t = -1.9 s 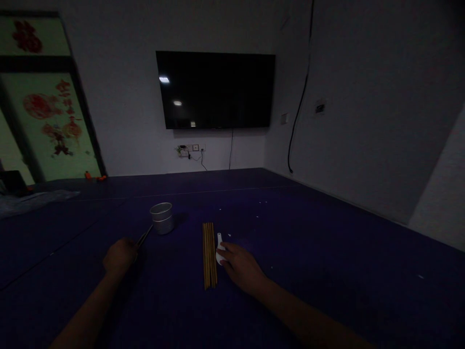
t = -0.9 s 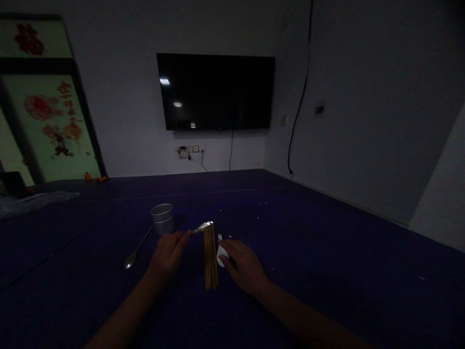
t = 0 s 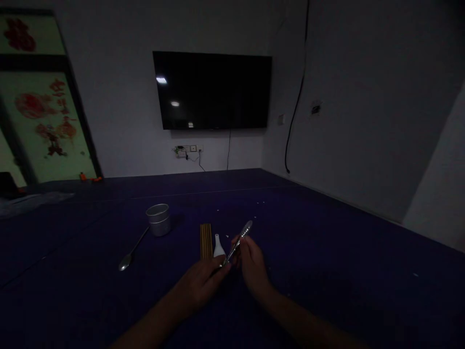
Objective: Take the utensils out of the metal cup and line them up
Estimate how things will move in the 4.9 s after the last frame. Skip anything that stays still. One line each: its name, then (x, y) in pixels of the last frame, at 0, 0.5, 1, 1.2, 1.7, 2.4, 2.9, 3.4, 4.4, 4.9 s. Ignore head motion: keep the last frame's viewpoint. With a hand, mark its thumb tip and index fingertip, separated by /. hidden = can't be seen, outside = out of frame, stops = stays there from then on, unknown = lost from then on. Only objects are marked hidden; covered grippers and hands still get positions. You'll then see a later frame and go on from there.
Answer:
metal spoon with wide handle: (237, 244) (221, 230) (232, 236) (231, 244) (230, 246) (229, 245) (231, 240) stops
metal spoon with slim handle: (134, 248) (134, 248) (134, 248) (134, 248) (134, 248) (134, 248) (134, 248) (139, 239) (235, 238) (237, 235)
left hand: (222, 281)/(234, 265) (213, 276)/(220, 256) (205, 259)/(208, 246) (204, 258)/(207, 251) (207, 263)/(211, 258) (206, 263)/(209, 259) (156, 242)/(153, 243) (131, 251)/(132, 257) (215, 261)/(222, 252) (225, 273)/(225, 254)
right hand: (240, 237)/(231, 245) (216, 255)/(208, 258) (236, 240)/(231, 246) (236, 246)/(231, 254) (232, 249)/(228, 250) (229, 251)/(227, 257) (227, 248)/(221, 246) (226, 249)/(220, 248) (224, 244)/(218, 255) (234, 236)/(227, 243)

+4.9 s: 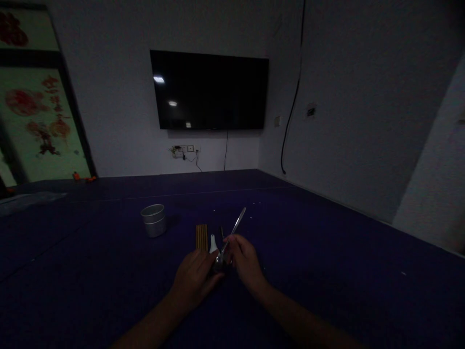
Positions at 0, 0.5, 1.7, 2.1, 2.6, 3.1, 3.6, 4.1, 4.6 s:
metal spoon with slim handle: (231, 236) (233, 230) (235, 244) stops
left hand: (220, 274)/(220, 254) (219, 267)/(215, 250) (211, 260)/(212, 258) (211, 261)/(213, 258) (211, 261)/(212, 259) (210, 262)/(212, 261) (211, 263)/(213, 260) (209, 259)/(210, 257) (208, 259)/(210, 262)
right hand: (229, 236)/(222, 243) (229, 238)/(224, 234) (237, 243)/(235, 254) (236, 244)/(234, 254) (235, 248)/(232, 251) (233, 246)/(229, 247) (233, 245)/(229, 246) (233, 240)/(230, 244) (214, 260)/(220, 267)

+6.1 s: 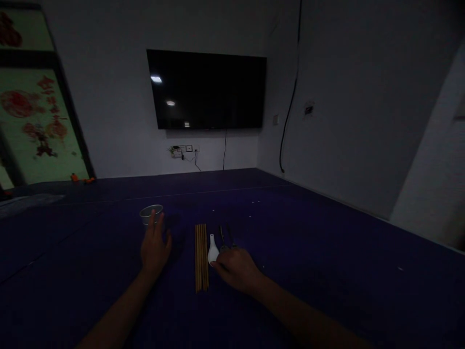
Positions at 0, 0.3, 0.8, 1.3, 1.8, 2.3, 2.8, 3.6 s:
metal cup: (152, 218) (153, 220) (159, 220) (217, 248) (243, 221) (245, 224) stops
left hand: (170, 231)/(165, 214) (158, 228)/(152, 211) (165, 231)/(166, 228) (206, 268)/(214, 262) (208, 260)/(209, 257) (202, 253)/(199, 265) (201, 253)/(197, 267) (198, 257)/(195, 269)
right hand: (213, 264)/(219, 269) (213, 263)/(220, 268) (215, 259)/(219, 265) (219, 257)/(223, 225) (234, 233)/(246, 217) (239, 234)/(248, 222) unknown

